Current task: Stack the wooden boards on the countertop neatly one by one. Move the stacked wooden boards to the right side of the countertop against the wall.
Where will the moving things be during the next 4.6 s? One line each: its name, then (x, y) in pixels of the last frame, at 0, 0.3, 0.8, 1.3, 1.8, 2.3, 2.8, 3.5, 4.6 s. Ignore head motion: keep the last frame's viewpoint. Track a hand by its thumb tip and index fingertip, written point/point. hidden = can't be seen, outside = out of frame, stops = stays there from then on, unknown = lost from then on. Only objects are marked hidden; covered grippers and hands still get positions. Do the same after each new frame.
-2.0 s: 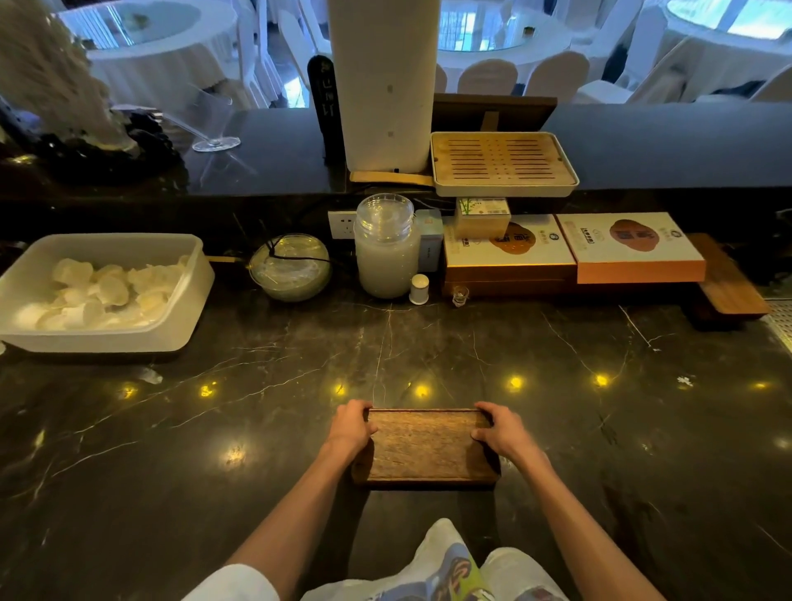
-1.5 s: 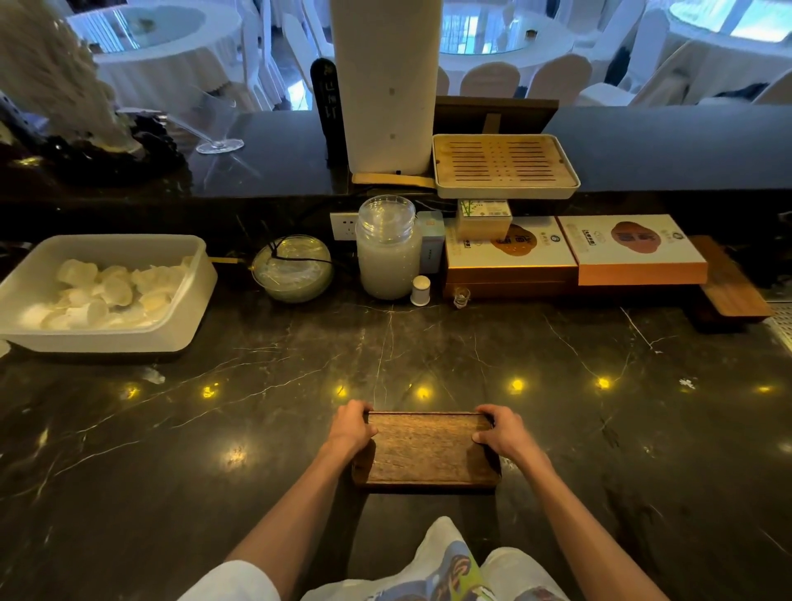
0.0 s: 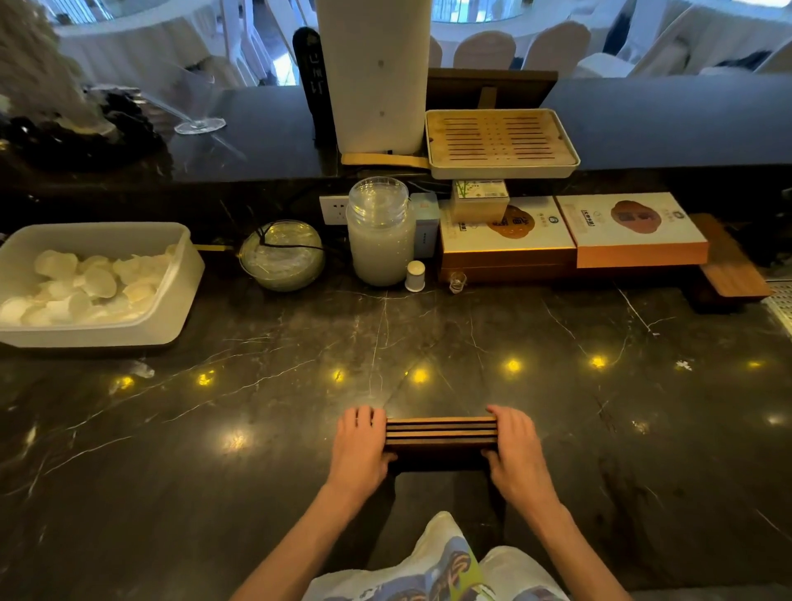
stack of wooden boards: (436, 441) (431, 433) (432, 441) (431, 442) (438, 446) (432, 439) (433, 440) (470, 458) outside
left hand: (393, 452)/(386, 421) (411, 445)/(418, 419) (401, 451)/(396, 423) (406, 454)/(397, 417) (403, 458)/(393, 430) (405, 450)/(395, 418) (397, 457)/(380, 424) (429, 445)/(403, 430) outside
right hand: (483, 457)/(485, 413) (431, 434)/(432, 411) (457, 453)/(457, 419) (454, 455)/(458, 421) (465, 462)/(482, 422) (425, 453)/(432, 421) (471, 460)/(487, 423) (511, 450)/(504, 435) outside

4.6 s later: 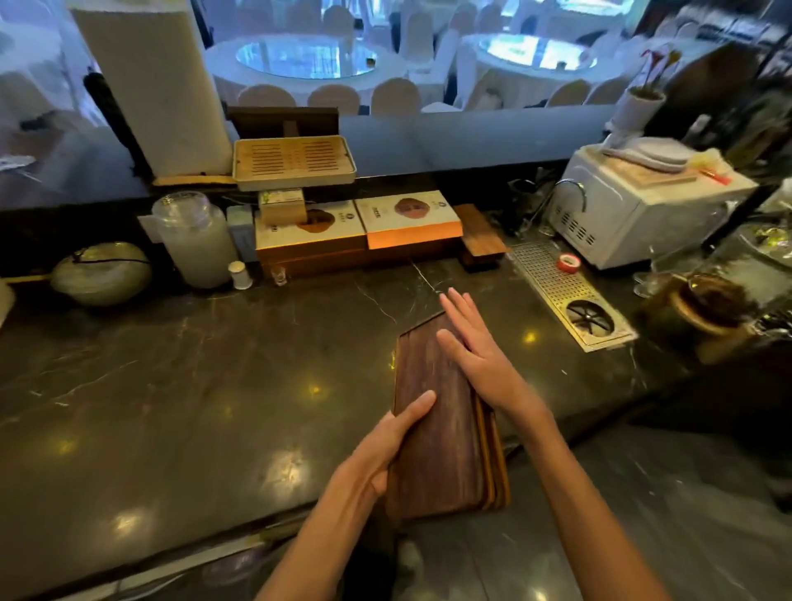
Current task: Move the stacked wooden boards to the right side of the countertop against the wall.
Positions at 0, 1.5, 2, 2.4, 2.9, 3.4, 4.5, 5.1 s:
stack of wooden boards: (445, 419) (563, 279) (521, 228) (484, 215) (481, 215) (475, 216) stops
left hand: (439, 400)/(440, 402) (551, 268)/(531, 270) (515, 225)/(499, 229) (487, 238)/(473, 252) (479, 229)/(486, 235) (464, 238)/(475, 246) (467, 231)/(469, 234) (465, 230)/(474, 226)
right hand: (437, 332)/(441, 295) (579, 275)/(569, 270) (529, 231)/(528, 231) (490, 216)/(492, 213) (483, 224)/(482, 219) (480, 218)/(479, 214) (483, 222)/(483, 218) (487, 225)/(481, 235)

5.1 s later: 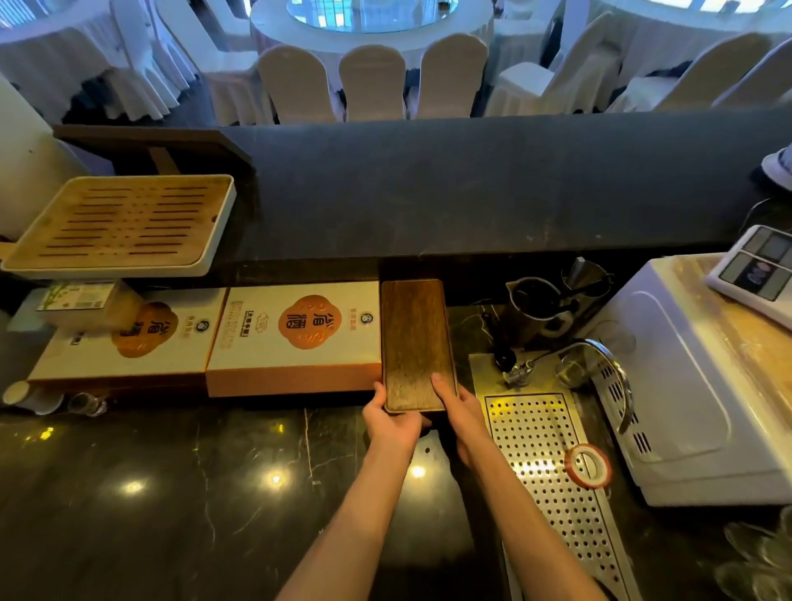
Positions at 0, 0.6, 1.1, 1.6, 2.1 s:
left hand: (387, 382)/(406, 374) (397, 390)/(404, 388) (397, 393)/(375, 388) (396, 432)/(399, 385) (394, 442)/(400, 392)
right hand: (430, 378)/(430, 379) (434, 380)/(428, 376) (436, 382)/(446, 374) (449, 436)/(450, 382) (436, 432)/(446, 381)

